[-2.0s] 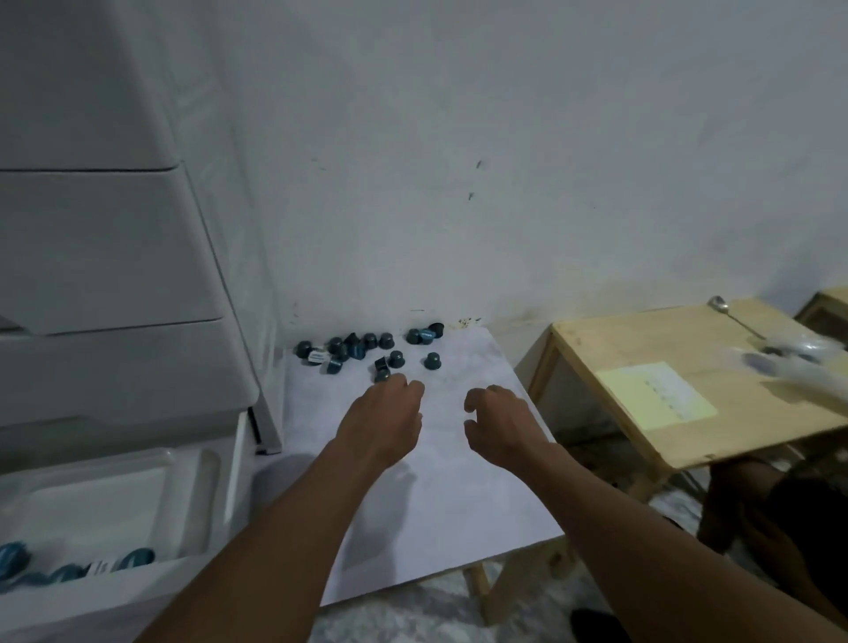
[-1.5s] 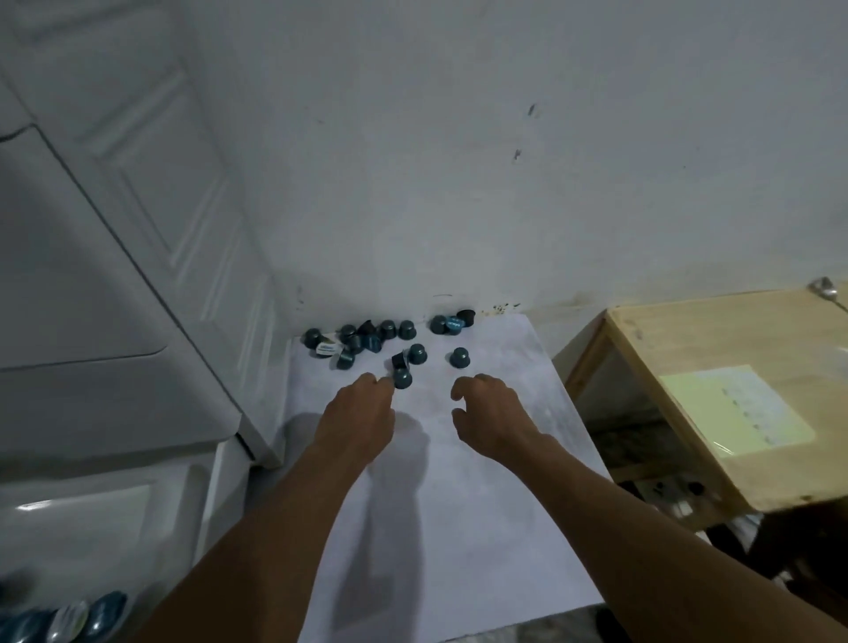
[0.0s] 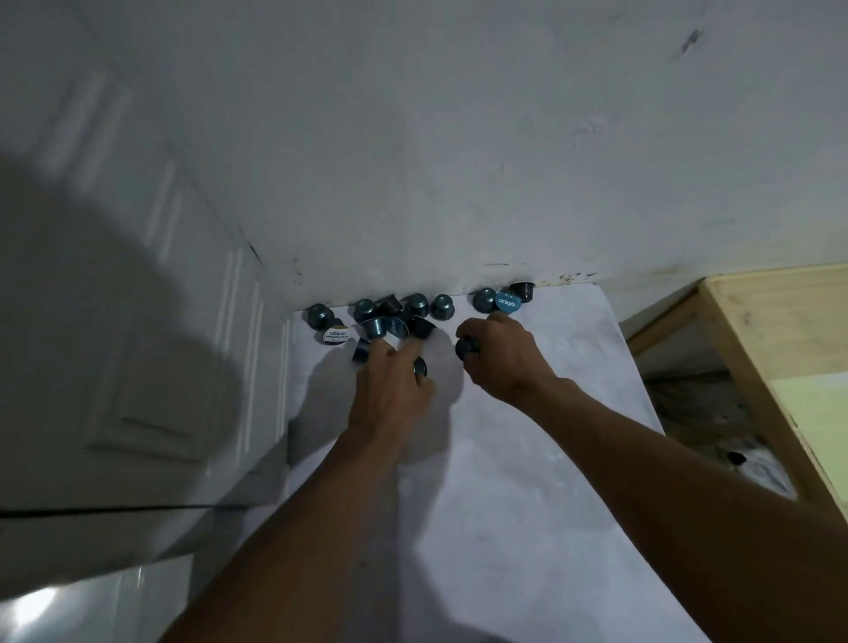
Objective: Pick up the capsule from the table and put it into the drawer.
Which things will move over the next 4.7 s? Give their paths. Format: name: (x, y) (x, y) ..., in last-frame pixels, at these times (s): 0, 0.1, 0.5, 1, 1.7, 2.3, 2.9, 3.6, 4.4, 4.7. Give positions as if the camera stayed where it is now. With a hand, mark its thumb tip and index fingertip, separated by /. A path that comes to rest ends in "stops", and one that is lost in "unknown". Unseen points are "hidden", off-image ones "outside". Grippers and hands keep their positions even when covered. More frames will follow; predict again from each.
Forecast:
teal capsule with blue lid: (420, 367) (417, 374) (420, 408) (459, 621) outside outside outside outside outside outside
teal capsule with white lid: (466, 347) (472, 354) (501, 394) (569, 603) outside outside outside outside outside outside
left hand: (424, 374)/(417, 342) (423, 384)/(418, 357) (437, 415)/(418, 406) (488, 634)/outside outside outside outside outside outside outside
right hand: (472, 350)/(461, 343) (479, 360)/(469, 348) (504, 403)/(487, 370) (566, 620)/(590, 611) outside outside outside outside/(31, 613) outside/(16, 625) outside/(9, 639)

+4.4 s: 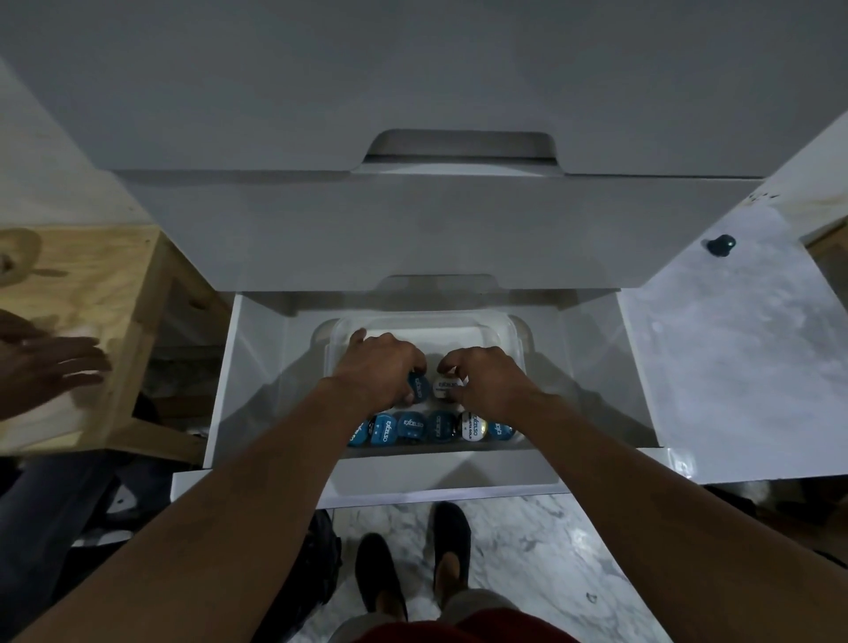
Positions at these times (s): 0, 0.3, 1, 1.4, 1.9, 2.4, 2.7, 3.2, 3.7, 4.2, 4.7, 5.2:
teal capsule with white lid: (587, 221) (587, 221) (587, 221) (587, 221) (587, 221) (587, 221) (587, 221) (592, 221) (596, 221) (606, 250) (613, 239) (683, 219)
teal capsule with white lid: (609, 235) (609, 235) (609, 235) (609, 235) (609, 235) (609, 235) (609, 235) (609, 235) (613, 234) (625, 249) (632, 244) (714, 223)
left hand: (410, 393)/(421, 362) (406, 398)/(416, 369) (410, 384)/(418, 343) (522, 335)/(515, 313) outside (837, 310)/(823, 296) (686, 229)/(686, 219) (616, 210)/(611, 191) (600, 218)/(601, 212) (608, 248)/(606, 248) (612, 243)/(620, 245) (699, 227)/(694, 203)
right hand: (449, 390)/(440, 365) (446, 396)/(436, 373) (451, 389)/(447, 352) (601, 332)/(599, 319) outside outside (766, 259)/(757, 251) (644, 222)/(629, 210) (629, 229)/(626, 227) (642, 245)/(632, 236) (642, 251)/(635, 237) (718, 235)/(709, 208)

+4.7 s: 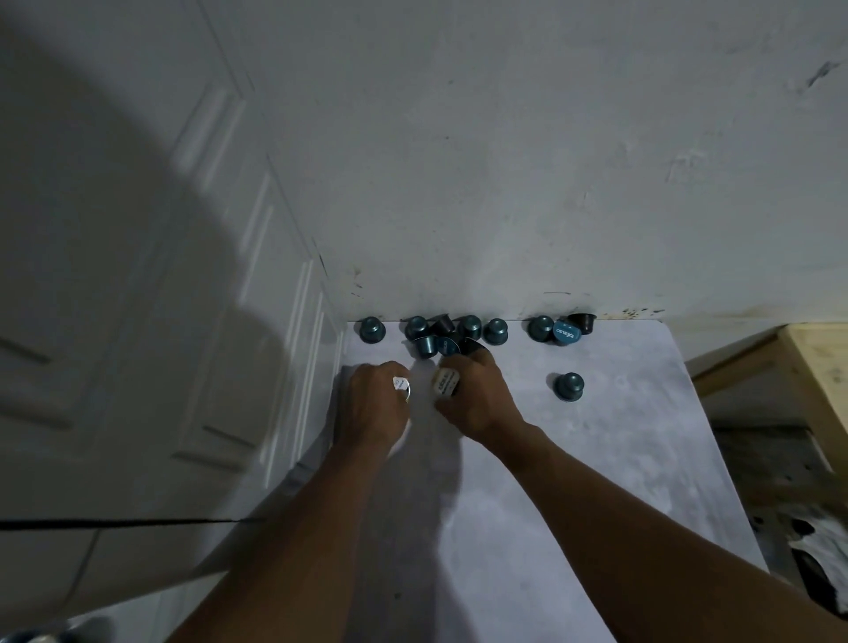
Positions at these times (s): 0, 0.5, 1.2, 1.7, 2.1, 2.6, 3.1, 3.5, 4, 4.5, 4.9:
teal capsule with white lid: (400, 386) (444, 391) outside outside outside outside (77, 642) (92, 631) outside outside outside
teal capsule with white lid: (445, 383) (506, 385) outside outside outside (103, 626) (128, 630) (140, 620) (129, 639) outside outside
left hand: (391, 395)/(396, 401) (455, 408)/(452, 370) outside outside outside outside/(34, 621) outside/(88, 617) outside/(107, 597) (60, 633)/(108, 603) (66, 641)/(112, 615) outside/(108, 616)
right hand: (443, 400)/(441, 378) (497, 412)/(489, 370) outside outside outside outside/(76, 634) outside/(108, 626) outside/(120, 616) outside/(115, 633) outside/(101, 639) outside

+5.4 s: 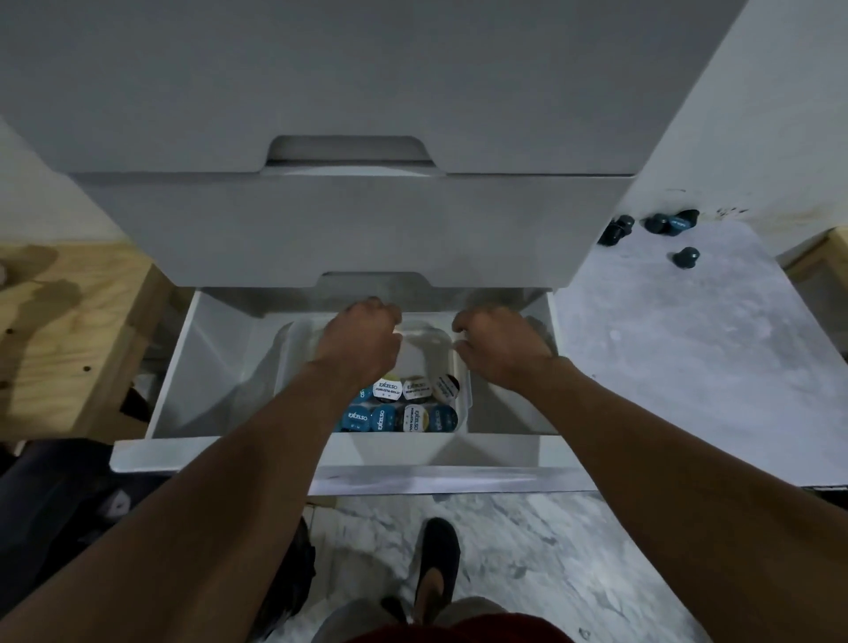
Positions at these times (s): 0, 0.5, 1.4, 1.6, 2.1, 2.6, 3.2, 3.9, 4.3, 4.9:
teal capsule with blue lid: (576, 231) (576, 231) (576, 231) (576, 231) (576, 231) (578, 230) (617, 232) (674, 332) (424, 401) (275, 354)
teal capsule with blue lid: (610, 235) (610, 235) (610, 235) (610, 235) (610, 235) (608, 234) (664, 223) (776, 327) (538, 386) (346, 348)
left hand: (398, 329)/(397, 312) (491, 357)/(480, 336) (711, 265)/(692, 260) (662, 244)/(648, 240) (596, 207)/(584, 200) (590, 231)/(583, 226) (638, 237)/(624, 208) (723, 360)/(693, 311) (453, 433)/(430, 382) (276, 375)/(267, 332)
right hand: (462, 336)/(458, 328) (580, 379)/(585, 365) (782, 281)/(772, 273) (727, 254)/(720, 251) (629, 220)/(625, 216) (616, 228)/(608, 221) (659, 233)/(659, 204) (759, 348)/(758, 296) (521, 411)/(515, 372) (349, 368)/(345, 328)

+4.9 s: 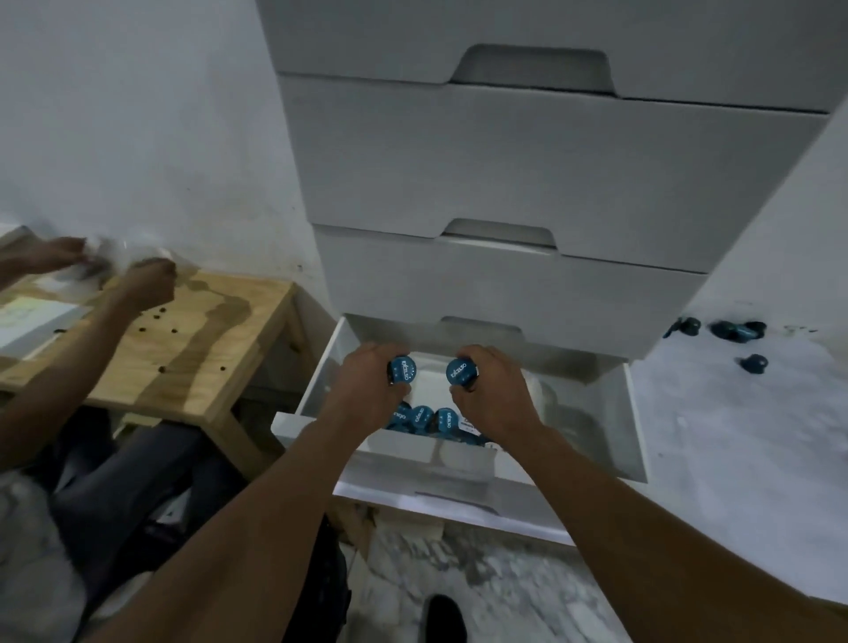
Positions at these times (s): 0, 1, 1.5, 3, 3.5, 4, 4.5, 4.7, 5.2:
teal capsule with blue lid: (401, 369) (413, 386) (413, 390) (407, 396) stops
teal capsule with blue lid: (461, 371) (435, 384) (433, 389) (429, 397) stops
left hand: (406, 382)/(403, 350) (408, 382)/(411, 366) (407, 390)/(412, 370) (403, 387)/(414, 369) (421, 364)/(425, 352) (673, 407)/(665, 391) outside (842, 385)/(824, 372) (776, 345)/(773, 340)
right hand: (458, 389)/(458, 358) (432, 391)/(433, 367) (434, 394)/(432, 377) (432, 396)/(431, 389) (474, 376)/(481, 366) (745, 437)/(752, 433) outside outside (832, 353)/(826, 348)

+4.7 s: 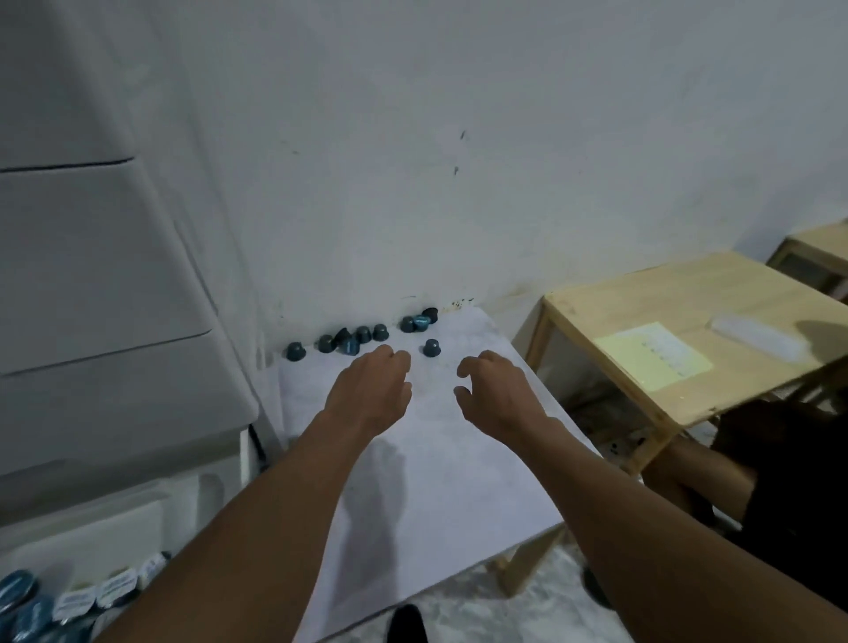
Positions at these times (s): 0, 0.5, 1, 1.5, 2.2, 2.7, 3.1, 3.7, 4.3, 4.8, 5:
teal capsule with white lid: (431, 347) (431, 347) (434, 344) (419, 334) (414, 340) (413, 325) (417, 341) (379, 402) (93, 544) outside outside
dark capsule with blue lid: (429, 314) (429, 314) (429, 314) (430, 311) (438, 321) (444, 314) (457, 333) (438, 390) (184, 513) (39, 542) (61, 527)
left hand: (408, 374)/(402, 365) (415, 334)/(415, 329) (438, 340)/(429, 334) (419, 328)/(415, 323) (417, 338)/(410, 329) (419, 328)/(411, 318) (424, 349)/(421, 322) (400, 419)/(381, 382) (98, 576)/(88, 519) outside outside
right hand: (461, 382)/(464, 375) (456, 324)/(456, 320) (442, 310)/(443, 314) (430, 308)/(437, 308) (429, 320)/(440, 315) (441, 321)/(441, 304) (450, 341)/(448, 317) (433, 409)/(431, 368) (169, 544)/(160, 502) (11, 576)/(14, 525) (43, 556)/(54, 510)

